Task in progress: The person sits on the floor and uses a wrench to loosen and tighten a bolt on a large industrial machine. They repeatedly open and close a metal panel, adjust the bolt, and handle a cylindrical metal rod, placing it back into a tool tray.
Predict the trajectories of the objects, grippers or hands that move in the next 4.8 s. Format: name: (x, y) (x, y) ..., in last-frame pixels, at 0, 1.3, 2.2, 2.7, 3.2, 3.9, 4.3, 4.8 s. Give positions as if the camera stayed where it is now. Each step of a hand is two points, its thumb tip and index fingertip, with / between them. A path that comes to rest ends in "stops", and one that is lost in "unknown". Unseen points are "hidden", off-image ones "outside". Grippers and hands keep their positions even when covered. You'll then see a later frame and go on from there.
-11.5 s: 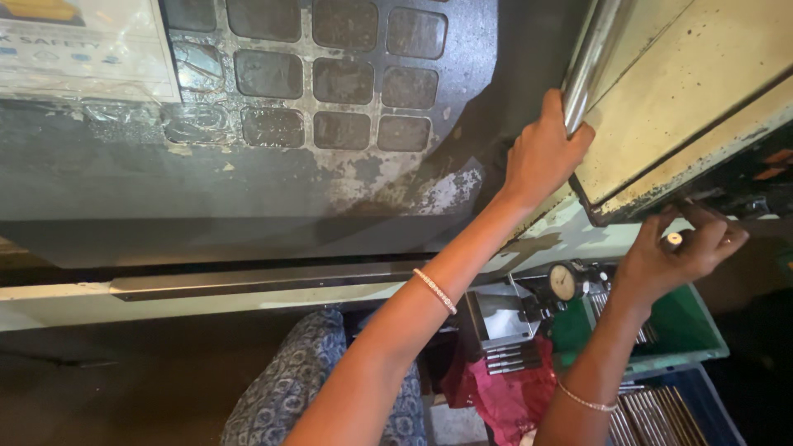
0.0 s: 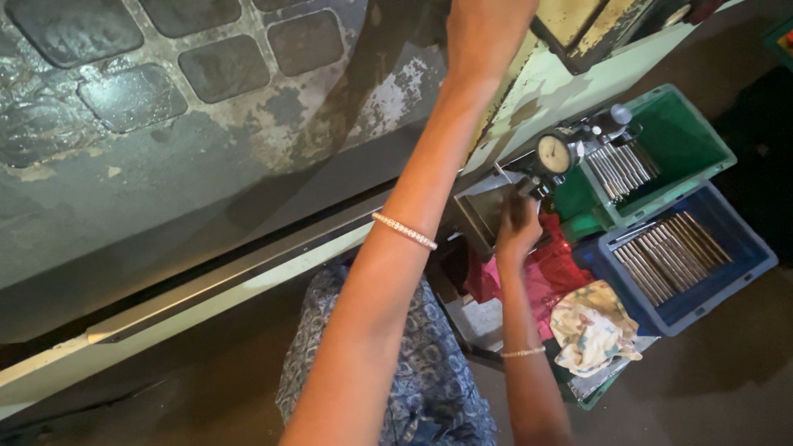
cylindrical steel rod: hidden (523, 257) (503, 246) (440, 252) (430, 274) (467, 287) (375, 329) (447, 250)
brass-toned slotted snap gauge: hidden (485, 241) (439, 251) (434, 260) (431, 282) (387, 264) (388, 261) (418, 233)
dark steel snap gauge: hidden hidden hidden (402, 296) (384, 303) (380, 305) (388, 306) (411, 285)
right hand: (506, 202)/(514, 197) (505, 243)/(506, 239) (480, 248)/(489, 238) (459, 268)/(456, 258) (447, 286)/(429, 301) (438, 300)/(445, 305) (378, 334)/(389, 302) (432, 278)/(442, 265)

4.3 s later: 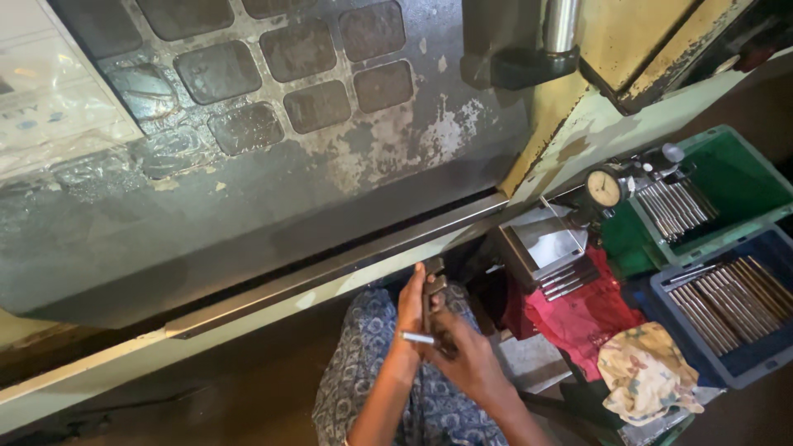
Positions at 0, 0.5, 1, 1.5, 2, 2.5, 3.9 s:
cylindrical steel rod: (421, 338) (493, 267) (473, 273) (470, 271) (471, 276) (470, 275) (559, 299)
brass-toned slotted snap gauge: (432, 276) (463, 251) (481, 229) (486, 229) (489, 229) (489, 231) (504, 279)
dark steel snap gauge: (431, 320) (455, 300) (466, 283) (471, 281) (472, 283) (477, 281) (515, 308)
left hand: (420, 263)/(432, 278) (454, 240)/(459, 247) (475, 215)/(482, 222) (480, 216)/(487, 224) (486, 216)/(494, 222) (485, 220)/(493, 226) (497, 267)/(488, 256)
right hand: (423, 344)/(435, 313) (477, 293)/(487, 281) (485, 289)/(490, 271) (483, 290)/(494, 272) (485, 297)/(488, 283) (485, 296)/(493, 280) (535, 284)/(518, 281)

